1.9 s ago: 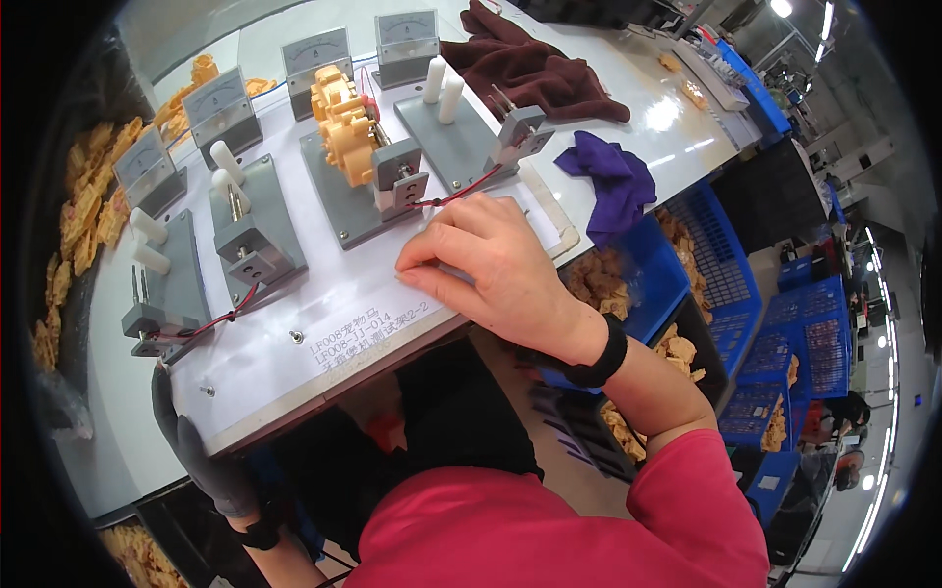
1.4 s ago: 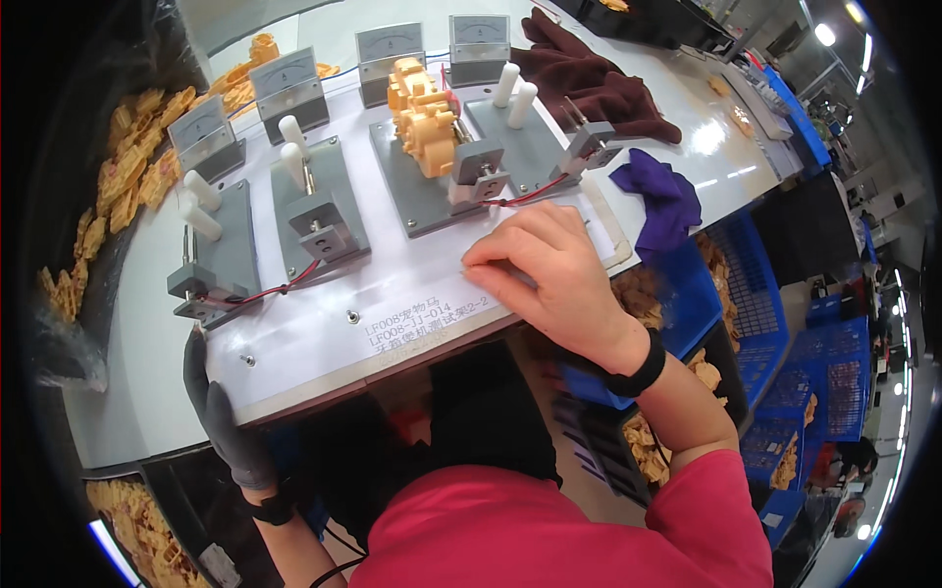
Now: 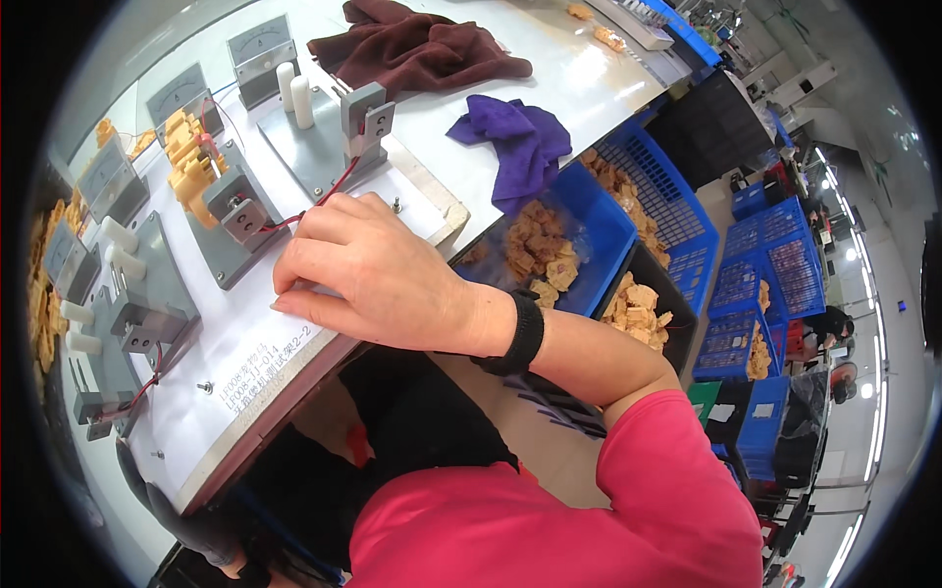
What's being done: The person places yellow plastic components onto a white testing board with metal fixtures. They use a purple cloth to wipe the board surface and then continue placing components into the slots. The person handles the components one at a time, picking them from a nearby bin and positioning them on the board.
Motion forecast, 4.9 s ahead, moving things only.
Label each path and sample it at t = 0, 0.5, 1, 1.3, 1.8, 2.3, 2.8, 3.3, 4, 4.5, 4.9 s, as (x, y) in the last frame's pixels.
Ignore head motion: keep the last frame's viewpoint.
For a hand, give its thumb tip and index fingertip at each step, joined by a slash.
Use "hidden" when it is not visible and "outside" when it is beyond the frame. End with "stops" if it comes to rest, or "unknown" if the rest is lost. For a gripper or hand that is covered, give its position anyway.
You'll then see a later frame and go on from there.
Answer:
left hand: (144, 485)/(123, 440) (145, 489)/(122, 443) (155, 483)/(132, 435) (157, 482)/(132, 433) (159, 479)/(133, 432) (157, 480)/(133, 432) (148, 475)/(117, 434) (171, 206)/(226, 91) unknown
right hand: (290, 307)/(301, 291) (288, 303)/(297, 287) (308, 295)/(311, 281) (311, 288)/(314, 275) (312, 283)/(315, 269) (312, 276)/(316, 266) (305, 262)/(304, 210) (264, 265)/(254, 201) (342, 196)/(328, 140) (389, 171)/(380, 119) outside

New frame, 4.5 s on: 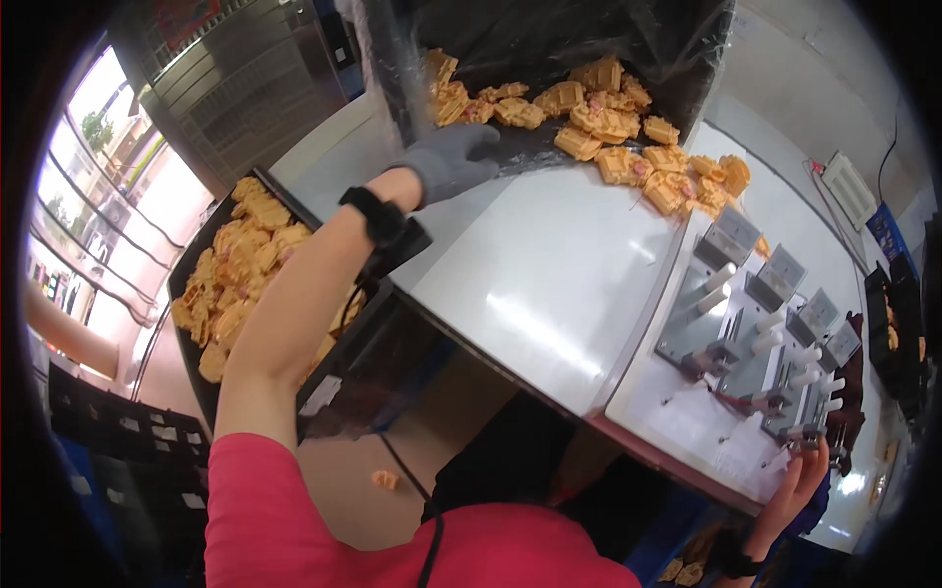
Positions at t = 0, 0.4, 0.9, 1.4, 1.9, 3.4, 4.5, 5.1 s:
black bin with plastic liner: (545, 59) (545, 59) (505, 21) (521, 33) (530, 9) (521, 118) stops
yellow plastic gearbox: hidden hidden hidden hidden hidden (583, 279) (554, 349) (556, 327)
left hand: (481, 166)/(477, 135) (505, 227)/(496, 199) (523, 228)/(503, 191) (524, 231)/(500, 196) (516, 236)/(492, 170) (565, 300)/(584, 248) (507, 351)/(538, 313) (470, 285)/(540, 283)

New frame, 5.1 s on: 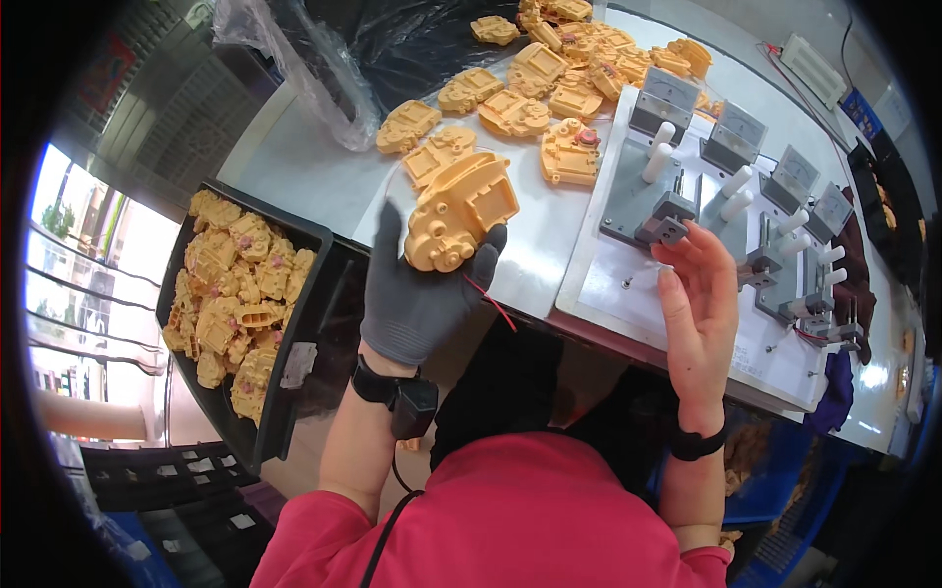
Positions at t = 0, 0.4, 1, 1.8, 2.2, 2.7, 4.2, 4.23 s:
yellow plastic gearbox: (459, 212) (483, 187) (527, 145) (619, 144) (667, 147) stops
yellow plastic gearbox: (570, 151) (570, 151) (570, 151) hidden hidden (574, 161) (498, 229) (495, 228)
left hand: (390, 205)/(464, 187) (439, 175)/(480, 164) (498, 127)/(518, 108) (676, 163)/(734, 163) (662, 181)/(715, 178) (564, 177)/(574, 127) (510, 266)/(503, 222) (509, 265)/(501, 223)
right hand: (663, 279)/(686, 224) (650, 285)/(667, 233) (636, 299)/(655, 246) (636, 302)/(655, 245) (638, 297)/(656, 240) (630, 279)/(639, 268) (682, 316)/(683, 283) (705, 326)/(705, 286)

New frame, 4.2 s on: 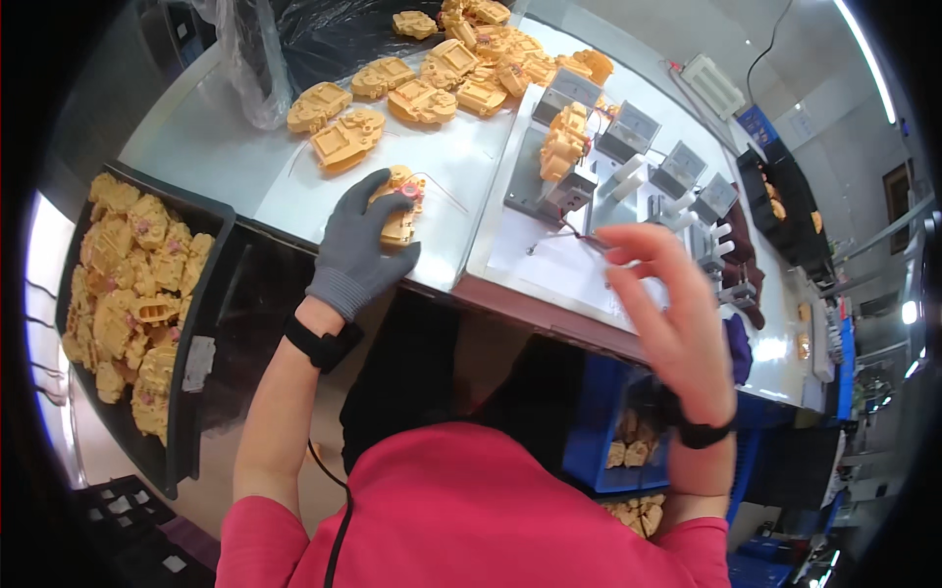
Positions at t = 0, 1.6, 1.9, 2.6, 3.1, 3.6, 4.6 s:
right hand: (614, 274)/(611, 241) (551, 150)/(556, 151) (551, 155)/(560, 151) (551, 154)/(557, 153) (551, 154)/(557, 151) (585, 133)/(576, 127) (567, 130)/(559, 136)

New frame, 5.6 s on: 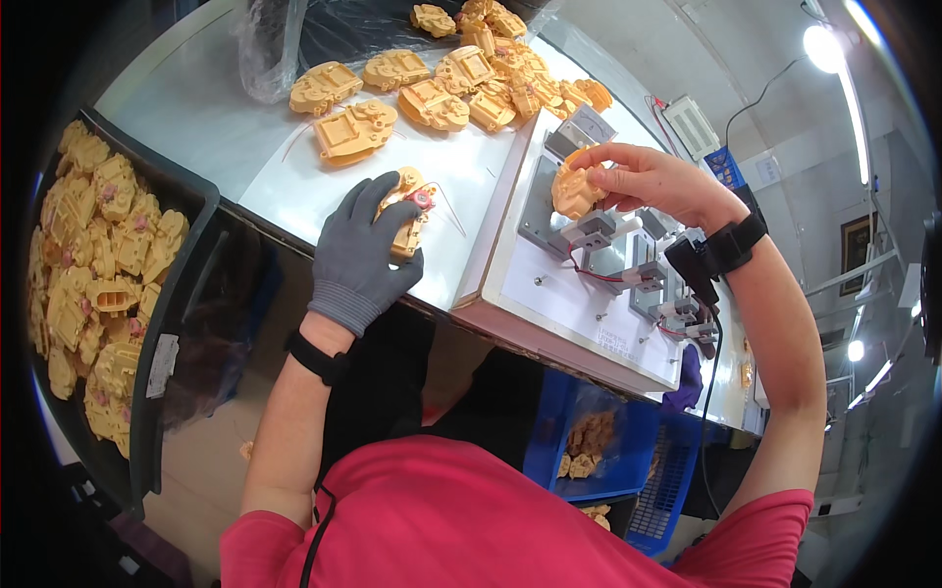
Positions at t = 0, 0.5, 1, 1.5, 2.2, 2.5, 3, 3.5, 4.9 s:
yellow plastic gearbox: (408, 212) (406, 213) (403, 206) (419, 219) (465, 214) (461, 215) (457, 196) (456, 213) (622, 225)
left hand: (407, 246)/(408, 211) (405, 248)/(405, 211) (401, 239)/(400, 198) (327, 184)/(433, 174) (436, 252)/(446, 194) (449, 253)/(433, 167) (442, 241)/(426, 170) (461, 246)/(441, 187) (599, 208)/(631, 239)
right hand: (590, 171)/(576, 171) (628, 156)/(613, 153) (690, 361)/(680, 380) (650, 355)/(652, 339) (634, 304)/(647, 276) (631, 299)/(645, 271) (630, 302)/(643, 273) (628, 300)/(642, 270) (617, 306)/(629, 285)

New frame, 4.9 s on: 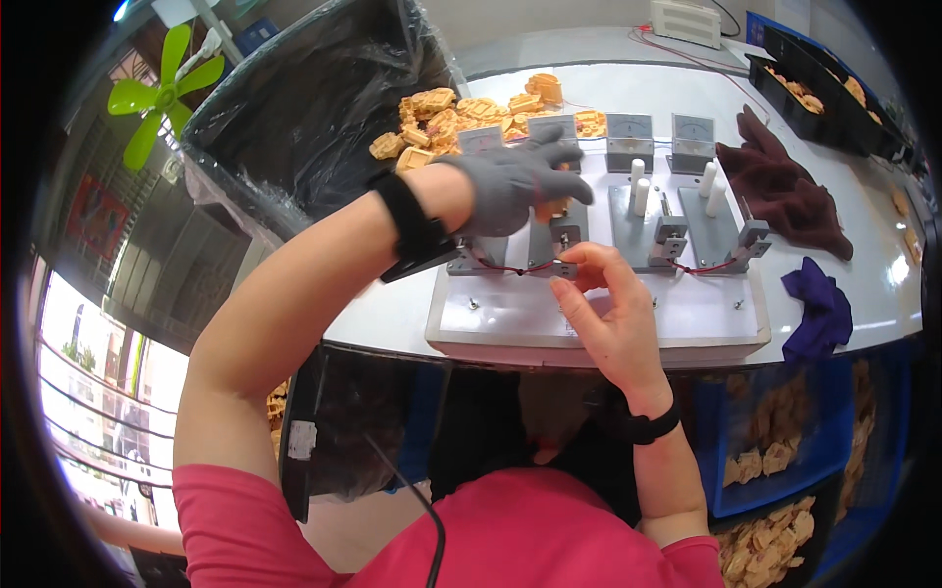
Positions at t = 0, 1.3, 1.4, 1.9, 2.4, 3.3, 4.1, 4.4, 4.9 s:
yellow plastic gearbox: hidden (369, 274) (357, 281) (363, 278) (421, 176) (570, 108) (628, 144) (629, 164) (648, 187)
left hand: (521, 202)/(583, 200) (355, 273)/(372, 248) (331, 290)/(366, 255) (353, 306)/(360, 251) (403, 203)/(419, 149) (557, 138)/(564, 104) (635, 146)/(634, 132) (643, 159)/(637, 139) (622, 179)/(626, 134)
right hand: (556, 289)/(566, 257) (624, 280)/(633, 258) (671, 279)/(680, 259) (684, 257)/(689, 228) (666, 265)/(675, 233) (650, 277)/(663, 257) (649, 275)/(663, 257) (650, 276)/(665, 255) (671, 269)/(699, 239)

